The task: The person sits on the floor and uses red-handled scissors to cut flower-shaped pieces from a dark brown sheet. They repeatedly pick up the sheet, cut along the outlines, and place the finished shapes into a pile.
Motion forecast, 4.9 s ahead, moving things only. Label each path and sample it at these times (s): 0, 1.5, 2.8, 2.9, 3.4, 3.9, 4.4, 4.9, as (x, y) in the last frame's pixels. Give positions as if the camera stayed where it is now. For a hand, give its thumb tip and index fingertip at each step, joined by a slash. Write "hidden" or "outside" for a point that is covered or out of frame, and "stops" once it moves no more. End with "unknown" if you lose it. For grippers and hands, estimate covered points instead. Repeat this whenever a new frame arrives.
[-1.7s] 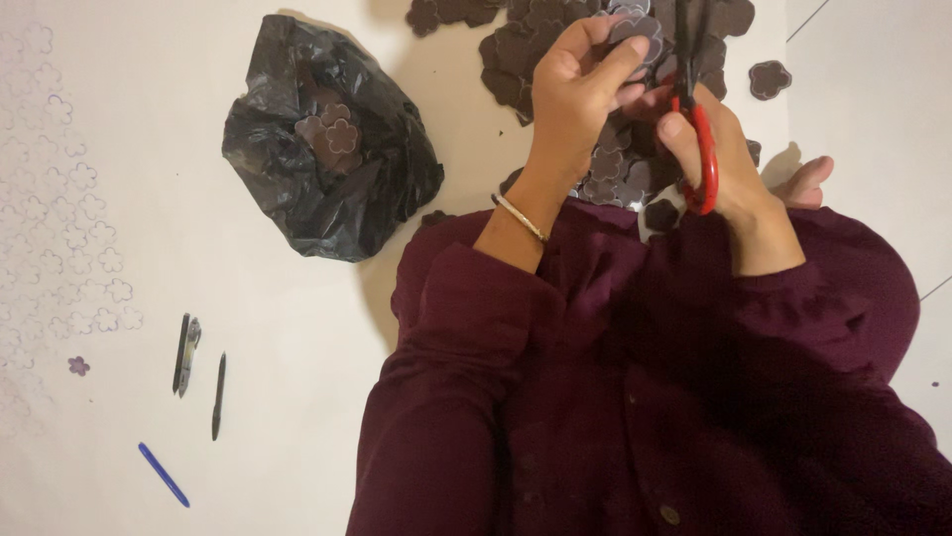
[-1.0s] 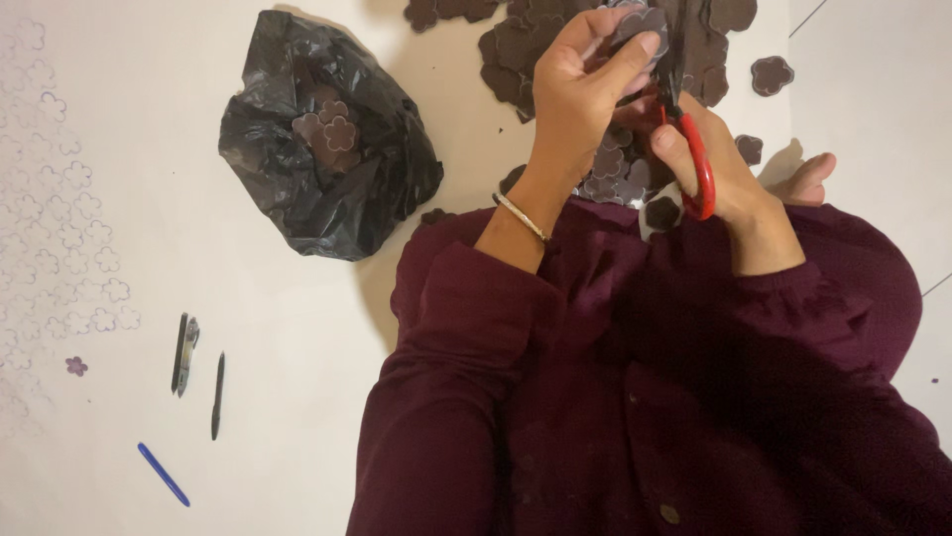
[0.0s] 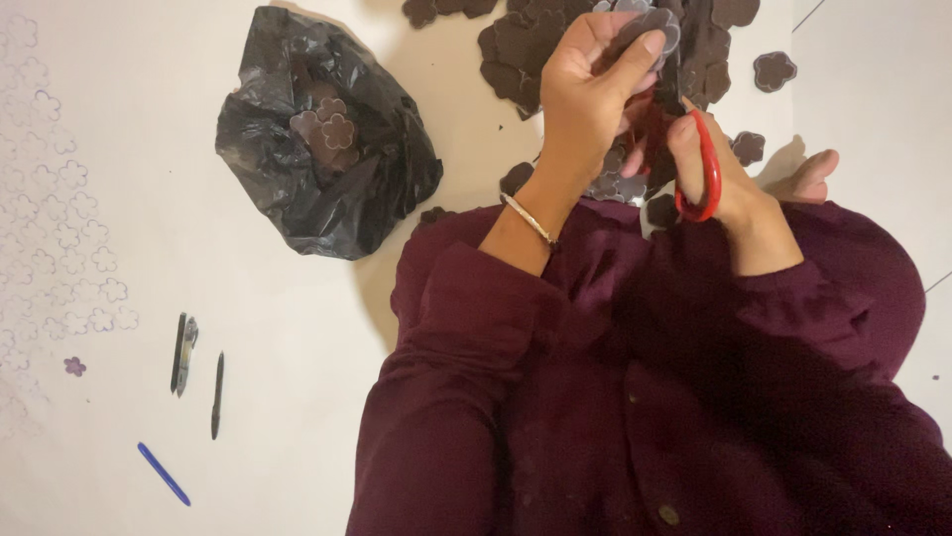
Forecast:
red-handled scissors: (672, 113) (668, 117) (672, 122) (673, 123) (678, 119) (696, 112) (692, 121) (688, 123)
left hand: (653, 41)/(645, 22) (649, 44)/(633, 35) (656, 57)/(635, 52) (658, 56)/(636, 51) (652, 54)/(632, 49) (644, 52)/(640, 33) (654, 58)/(654, 47) (657, 62)/(651, 59)
right hand: (691, 126)/(621, 131) (677, 138)/(618, 143) (699, 151)/(628, 154) (698, 149)/(628, 148) (719, 140)/(647, 168) (730, 133)/(645, 132) (721, 158)/(640, 150) (724, 165)/(642, 144)

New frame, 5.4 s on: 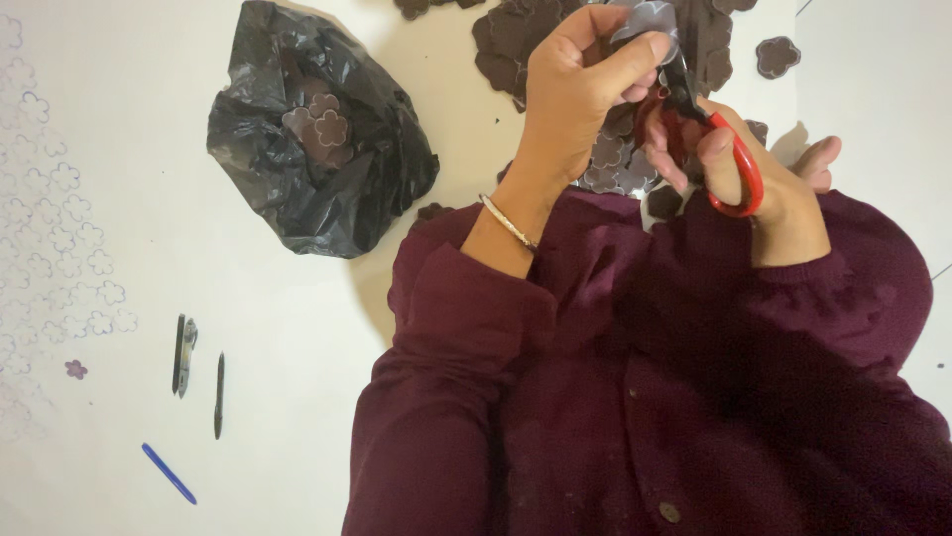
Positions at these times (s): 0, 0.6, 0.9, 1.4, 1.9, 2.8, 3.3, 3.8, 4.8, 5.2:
brown flower-shaped piece: (647, 30) (646, 30) (649, 33) (653, 36) (653, 33) (647, 51) (639, 59) (634, 62) (645, 47) (651, 51)
left hand: (656, 45)/(652, 31) (655, 43)/(652, 22) (660, 39)/(645, 39) (658, 44)/(646, 39) (657, 43)/(651, 34) (659, 52)/(648, 63) (657, 54)/(651, 62) (653, 57)/(637, 77) (659, 45)/(638, 65) (666, 49)/(646, 70)
right hand: (738, 150)/(656, 147) (722, 145)/(643, 148) (721, 139)/(640, 148) (719, 139)/(644, 146) (727, 131)/(651, 154) (729, 152)/(645, 144) (695, 152)/(648, 154) (733, 155)/(653, 165) (727, 139)/(659, 158) (735, 133)/(659, 154)

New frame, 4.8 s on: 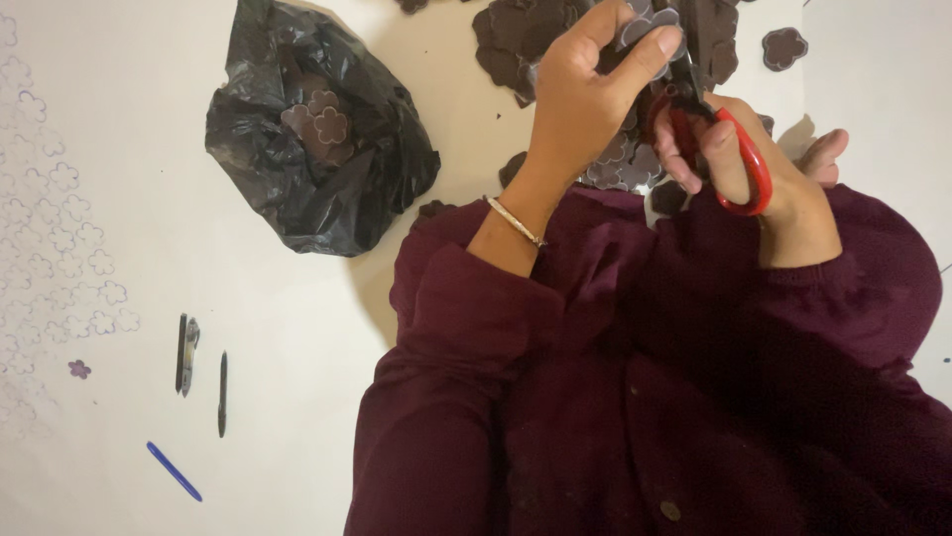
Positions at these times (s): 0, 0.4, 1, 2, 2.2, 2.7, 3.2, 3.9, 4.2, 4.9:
red-handled scissors: (696, 107) (701, 104) (714, 104) (719, 104) (713, 98) (707, 102) (708, 104) (715, 111) (717, 113) (715, 119)
brown flower-shaped piece: (653, 39) (659, 43) (651, 38) (653, 44) (655, 44) (653, 45) (653, 45) (654, 52) (655, 61) (650, 68)
left hand: (667, 37)/(646, 58) (674, 41)/(654, 63) (667, 48)/(659, 41) (666, 65)/(666, 54) (667, 66)/(661, 64) (664, 49)/(658, 62) (665, 49)/(656, 61) (671, 56)/(658, 66) (670, 62)/(655, 80) (665, 63)/(649, 84)
right hand: (738, 133)/(666, 152) (747, 127)/(666, 149) (740, 138)/(665, 135) (750, 136)/(667, 139) (744, 131)/(667, 137) (749, 132)/(661, 140) (760, 129)/(670, 150) (745, 139)/(671, 145) (754, 140)/(673, 152) (768, 141)/(707, 172)

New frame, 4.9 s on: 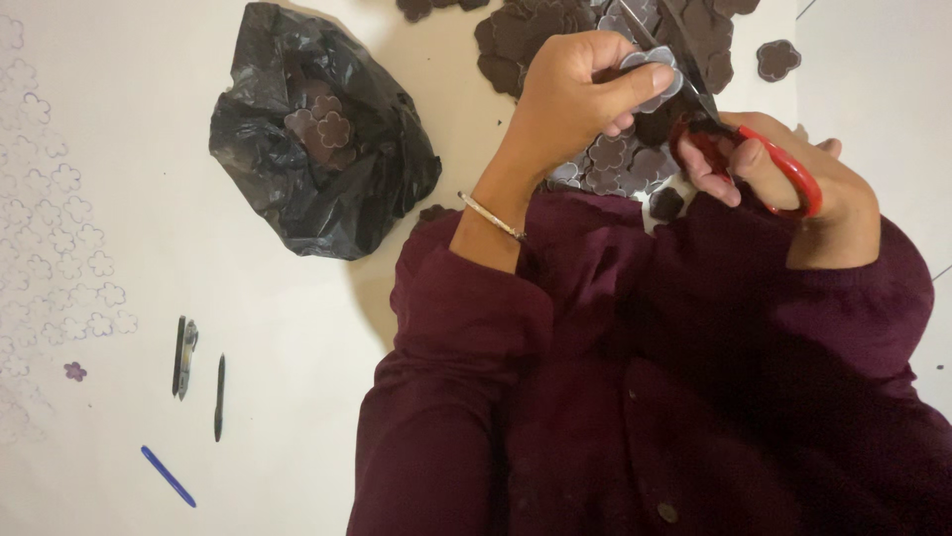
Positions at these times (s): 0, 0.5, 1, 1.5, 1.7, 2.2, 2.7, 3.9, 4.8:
red-handled scissors: (714, 127) (708, 125) (710, 114) (710, 114) (711, 113) (719, 117) (717, 122) (770, 54) (824, 24)
brown flower-shaped piece: (650, 76) (647, 78) (656, 62) (656, 62) (658, 61) (656, 71) (648, 81) (686, 64) (372, 27)
left hand: (665, 71)/(648, 92) (665, 73)/(649, 91) (674, 57)/(643, 78) (674, 58)/(643, 81) (674, 57)/(640, 81) (671, 69)/(651, 86) (664, 80)/(648, 88) (679, 57)/(687, 46) (375, 32)/(361, 12)
right hand: (766, 148)/(705, 178) (761, 149)/(687, 175) (756, 133)/(690, 168) (756, 134)/(699, 174) (753, 132)/(700, 174) (772, 138)/(685, 171) (751, 137)/(696, 177) (711, 72)/(707, 81) (778, 31)/(749, 32)

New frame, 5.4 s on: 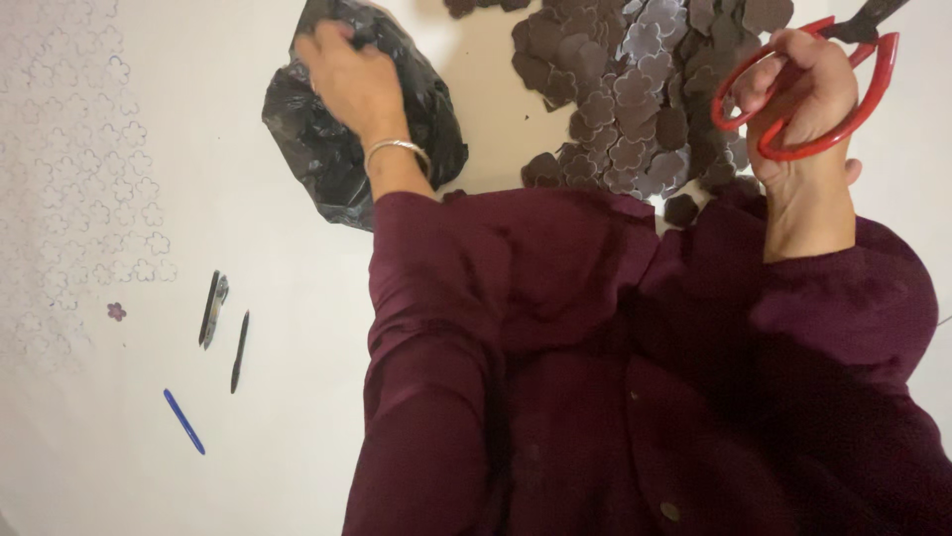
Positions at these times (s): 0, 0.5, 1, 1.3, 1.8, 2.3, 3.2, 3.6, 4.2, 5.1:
red-handled scissors: (845, 42) (847, 39) (847, 41) (854, 31) (771, 54) (819, 51) (809, 58) (811, 59) (796, 60) (803, 70)
brown flower-shaped piece: (394, 66) (372, 100) stops
brown flower-shaped piece: hidden hidden outside outside (634, 59) (651, 59) (665, 52) (657, 52) (675, 48) (695, 67)
brown flower-shaped piece: hidden hidden hidden hidden (682, 78) (721, 71) (706, 82) (707, 76) (698, 71) (699, 62)
left hand: (363, 48)/(348, 28) outside outside outside (651, 74)/(678, 45) (648, 41)/(692, 26) (666, 69)/(708, 38) (651, 47)/(700, 35) (658, 43)/(688, 6) (674, 49)/(689, 47)
right hand: (802, 46)/(776, 40) (800, 46)/(778, 57) (802, 50)/(778, 59) (803, 33)/(782, 40) (702, 82)/(712, 62) (742, 73)/(767, 49) (726, 86)/(750, 55) (729, 90)/(752, 62) (721, 78)/(739, 59) (712, 90)/(738, 61)

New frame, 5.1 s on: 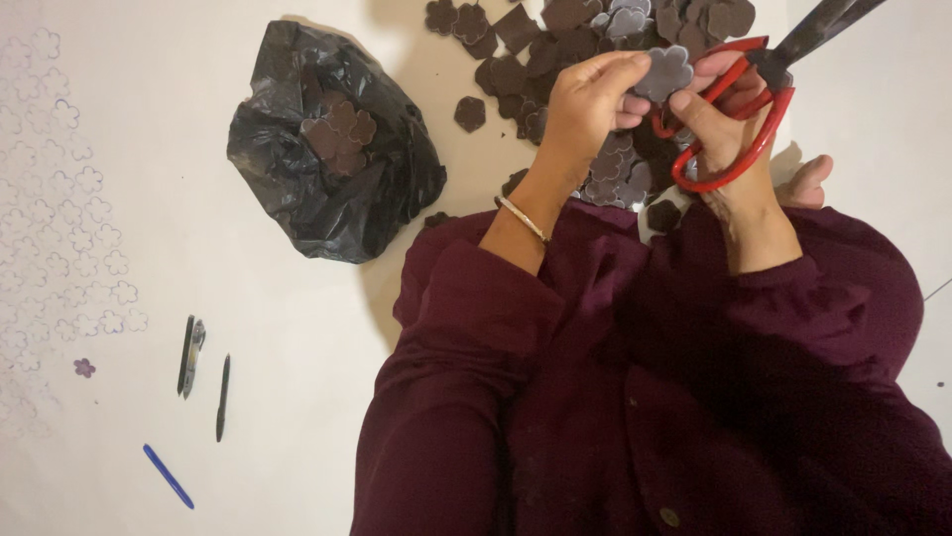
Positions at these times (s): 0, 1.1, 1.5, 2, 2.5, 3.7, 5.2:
red-handled scissors: (765, 74) (811, 43) (795, 43) (671, 91) (661, 106) (667, 113) (675, 111)
brown flower-shaped piece: (665, 73) (341, 128) stops
brown rough-cut flower piece: (470, 113) (470, 113) (522, 82) (615, 24) (632, 27) (639, 33) (642, 37)
left hand: (639, 60)/(653, 57) (429, 80)/(425, 67) (478, 87)/(475, 83) (618, 37)/(617, 33) (642, 48)/(641, 48) (651, 55)/(636, 71) (631, 42)/(631, 49)
right hand: (679, 98)/(701, 68) (733, 48)/(751, 35) (718, 54)/(729, 38) (652, 113)/(632, 97) (651, 135)/(623, 109) (680, 154)/(615, 124) (701, 159)/(629, 134)

